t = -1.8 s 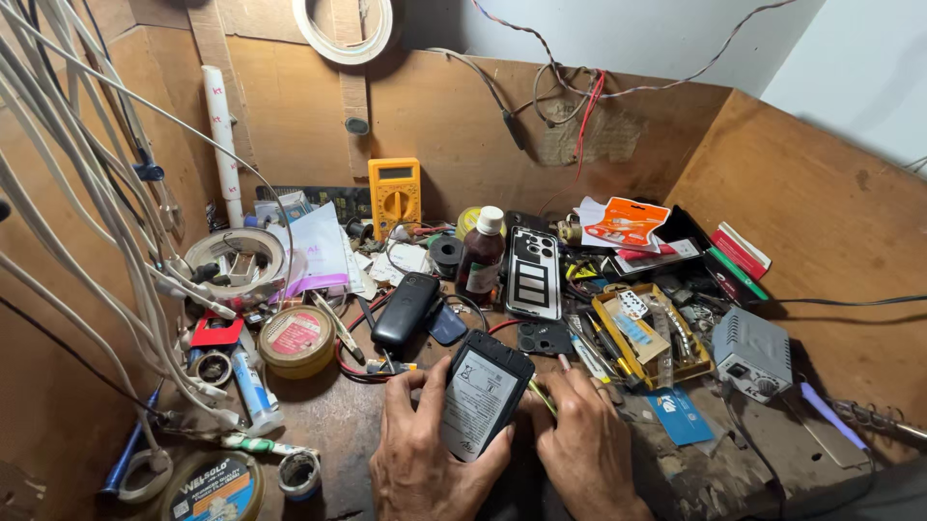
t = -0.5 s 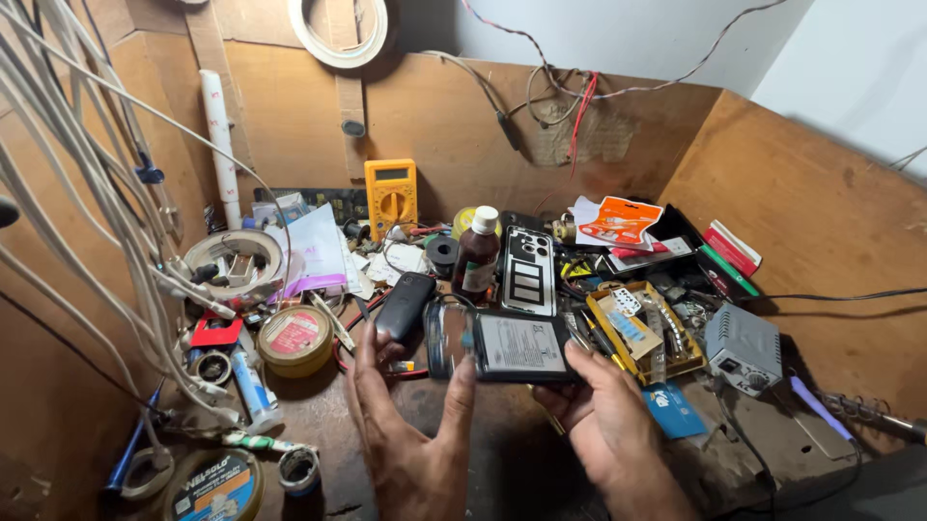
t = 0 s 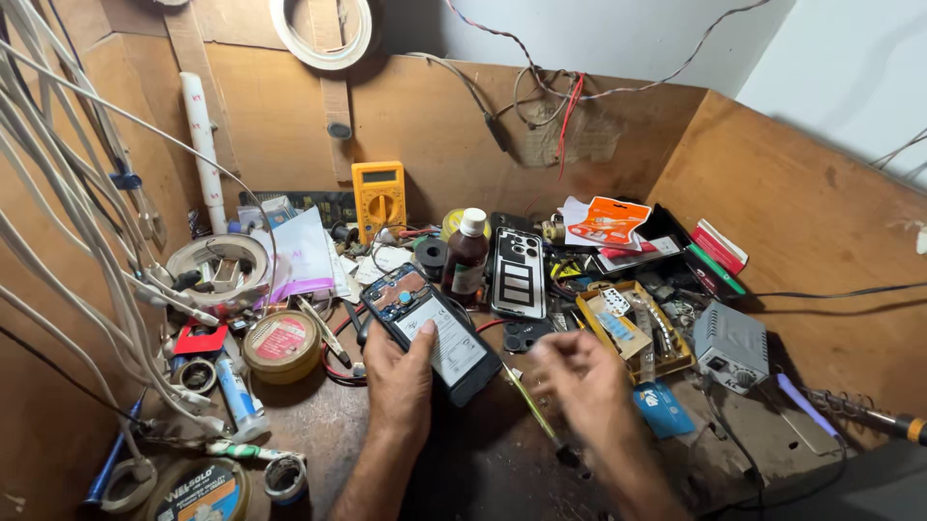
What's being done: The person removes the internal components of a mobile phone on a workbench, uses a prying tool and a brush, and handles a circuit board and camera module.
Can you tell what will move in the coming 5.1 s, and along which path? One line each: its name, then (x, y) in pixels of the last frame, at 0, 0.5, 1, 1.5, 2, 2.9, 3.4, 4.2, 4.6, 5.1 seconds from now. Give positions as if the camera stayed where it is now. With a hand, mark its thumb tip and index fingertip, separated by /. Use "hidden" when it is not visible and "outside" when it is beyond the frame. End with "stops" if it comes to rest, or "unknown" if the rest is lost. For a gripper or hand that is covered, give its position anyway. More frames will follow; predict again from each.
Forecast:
opened black smartphone with white battery label: (432, 334) (460, 361) (460, 373) (463, 376) (464, 379) (461, 384) (460, 387) (462, 391) (461, 394) (460, 400)
black camera and motherboard cover: (526, 336) (527, 329) (522, 329) (501, 304) (465, 317) (457, 323) (453, 325) (455, 330) (458, 332) (456, 340)
left hand: (429, 324)/(416, 306) (453, 346)/(437, 309) (457, 359)/(443, 320) (442, 331)/(444, 308) (424, 322)/(451, 305) (435, 318)/(451, 317) (433, 319)/(452, 322) (441, 328)/(453, 325) (444, 328)/(457, 328) (437, 317)/(448, 316)
right hand: (539, 352)/(542, 350) (528, 341)/(550, 306) (530, 336)/(548, 301) (530, 304)/(526, 288) (485, 312)/(488, 298) (478, 314)/(488, 302) (464, 347)/(459, 305) (474, 330)/(475, 318) (487, 316)/(483, 323) (479, 327)/(481, 331)

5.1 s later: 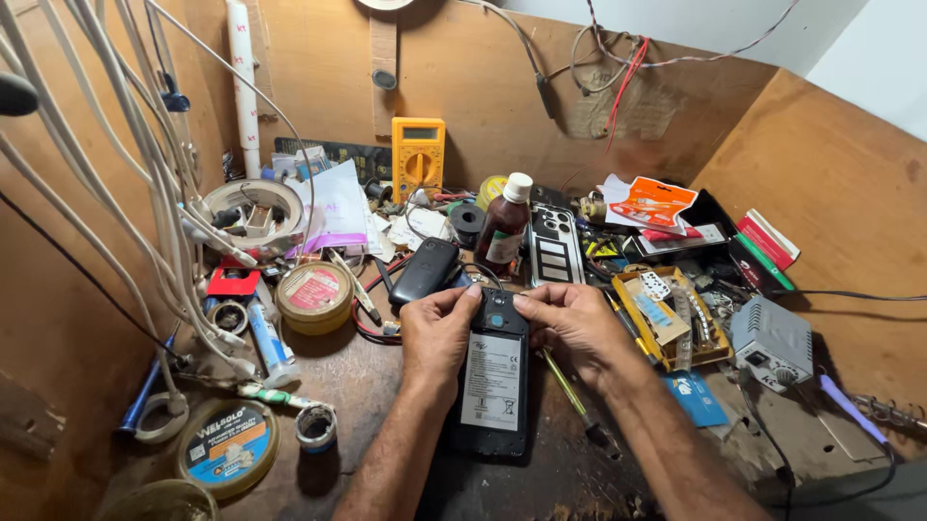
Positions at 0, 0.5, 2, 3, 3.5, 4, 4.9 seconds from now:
opened black smartphone with white battery label: (492, 372) (497, 369) (500, 359) (501, 345) (481, 348) stops
black camera and motherboard cover: (495, 311) (496, 307) (492, 297) (492, 284) (471, 288) (477, 286) (480, 286)
left hand: (478, 286)/(486, 287) (488, 310)/(494, 296) (487, 320)/(486, 284) (441, 275)/(482, 275) (436, 281)/(495, 284) (445, 279)/(504, 292) (451, 277)/(507, 291)
right hand: (518, 302)/(518, 306) (501, 287)/(492, 288) (498, 288)/(497, 280) (508, 281)/(504, 281) (478, 286)/(486, 253) (465, 309)/(461, 267) (470, 311)/(467, 260)

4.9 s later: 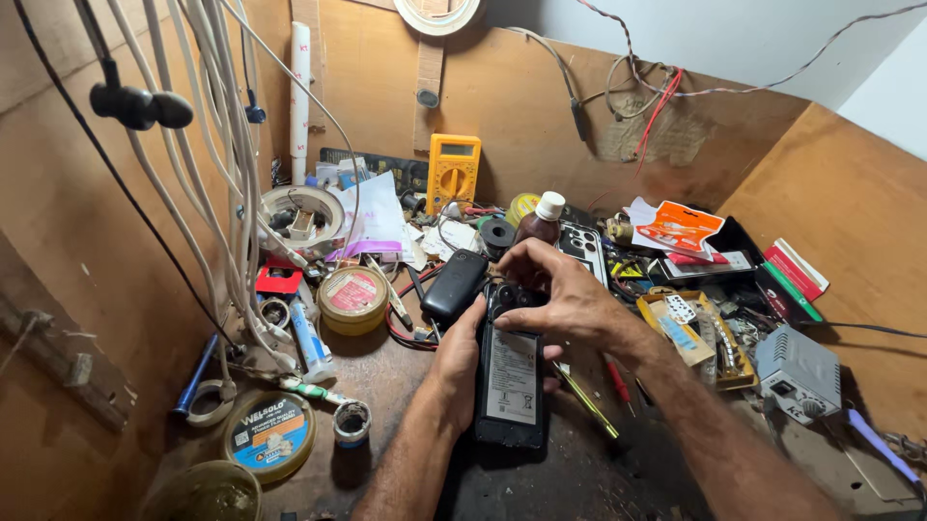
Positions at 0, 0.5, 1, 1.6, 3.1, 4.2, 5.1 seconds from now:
opened black smartphone with white battery label: (511, 366) (516, 368) (515, 370) (515, 373) (516, 377) stops
black camera and motherboard cover: (513, 301) (550, 269) (552, 316) (529, 314) (519, 316) (516, 321) (512, 323)
left hand: (484, 291)/(538, 308) (481, 295)/(538, 313) (480, 299)/(530, 315) (486, 301)/(531, 316) (485, 298)/(531, 308) (486, 306)/(509, 315) (488, 306)/(511, 326)
right hand: (502, 325)/(500, 276) (557, 262)/(548, 249) (545, 334)/(539, 299) (528, 338)/(522, 295) (517, 342)/(505, 299) (516, 348)/(501, 309) (511, 350)/(496, 309)

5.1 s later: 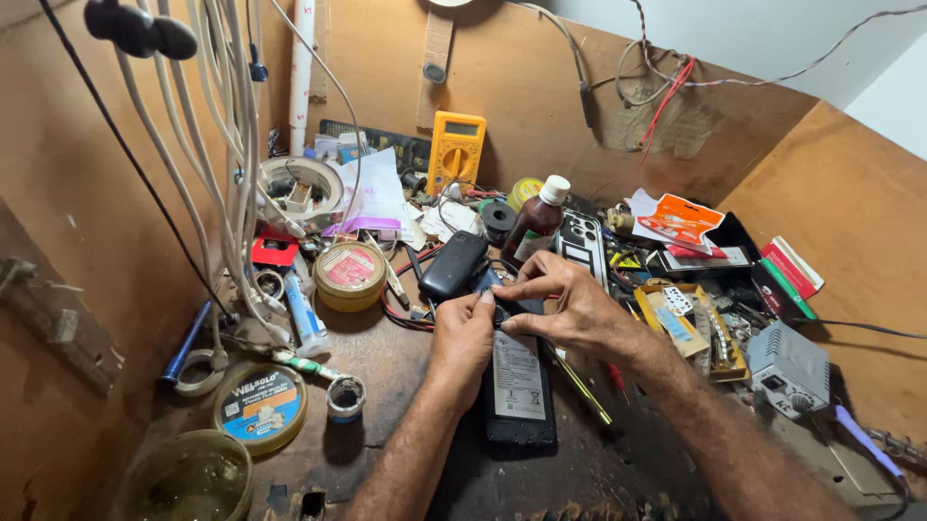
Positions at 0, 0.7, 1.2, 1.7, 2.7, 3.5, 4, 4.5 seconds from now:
left hand: (490, 290)/(512, 311) (486, 289)/(503, 308) (489, 290)/(508, 301) (485, 288)/(508, 301) (487, 289)/(509, 297) (514, 297)/(518, 298) (512, 299)/(512, 304) (514, 306)/(515, 310)
right hand: (513, 335)/(499, 294) (530, 287)/(518, 271) (532, 294)/(528, 296) (536, 306)/(532, 308) (551, 299)/(536, 302) (547, 310)/(532, 301) (540, 310)/(530, 305) (539, 308)/(533, 308)

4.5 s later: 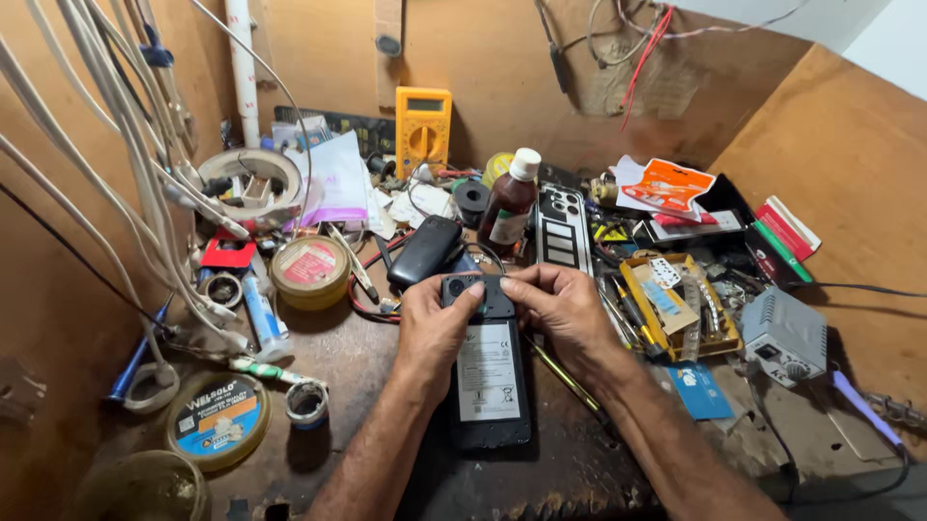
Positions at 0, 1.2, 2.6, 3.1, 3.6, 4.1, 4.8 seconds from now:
opened black smartphone with white battery label: (487, 362) (484, 342) (484, 347) stops
black camera and motherboard cover: (478, 297) (464, 279) (458, 282) (457, 287) (462, 286) (461, 286) (450, 288)
left hand: (479, 287)/(482, 290) (463, 272)/(469, 265) (471, 274)/(464, 255) (470, 280)/(469, 259) (438, 258)/(463, 253) (436, 256)/(460, 255) (396, 257)/(449, 259)
right hand: (506, 287)/(501, 287) (505, 305)/(500, 290) (493, 273)/(486, 277) (490, 275)/(489, 289) (505, 299)/(494, 285) (494, 306)/(492, 291) (486, 286)/(490, 298)

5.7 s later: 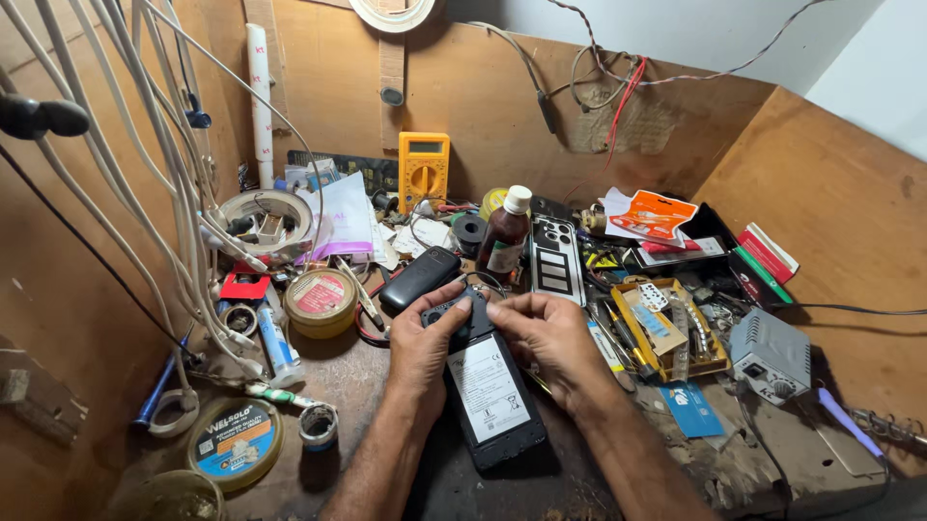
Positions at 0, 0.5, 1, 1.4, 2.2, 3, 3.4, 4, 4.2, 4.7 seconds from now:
yellow-green precision screwdriver with black cap: (537, 379) (537, 379) (537, 379) (537, 379) (598, 340) (548, 302) (556, 302) (566, 308) (562, 309) (555, 320)
right hand: (491, 313)/(495, 313) (489, 307)/(488, 312) (493, 315)/(490, 316) (546, 312)/(544, 312) (568, 340)/(572, 330) (534, 316)/(538, 307) (535, 313)/(539, 314) (526, 305)/(522, 303) (524, 307)/(521, 305) (517, 310)/(517, 311)

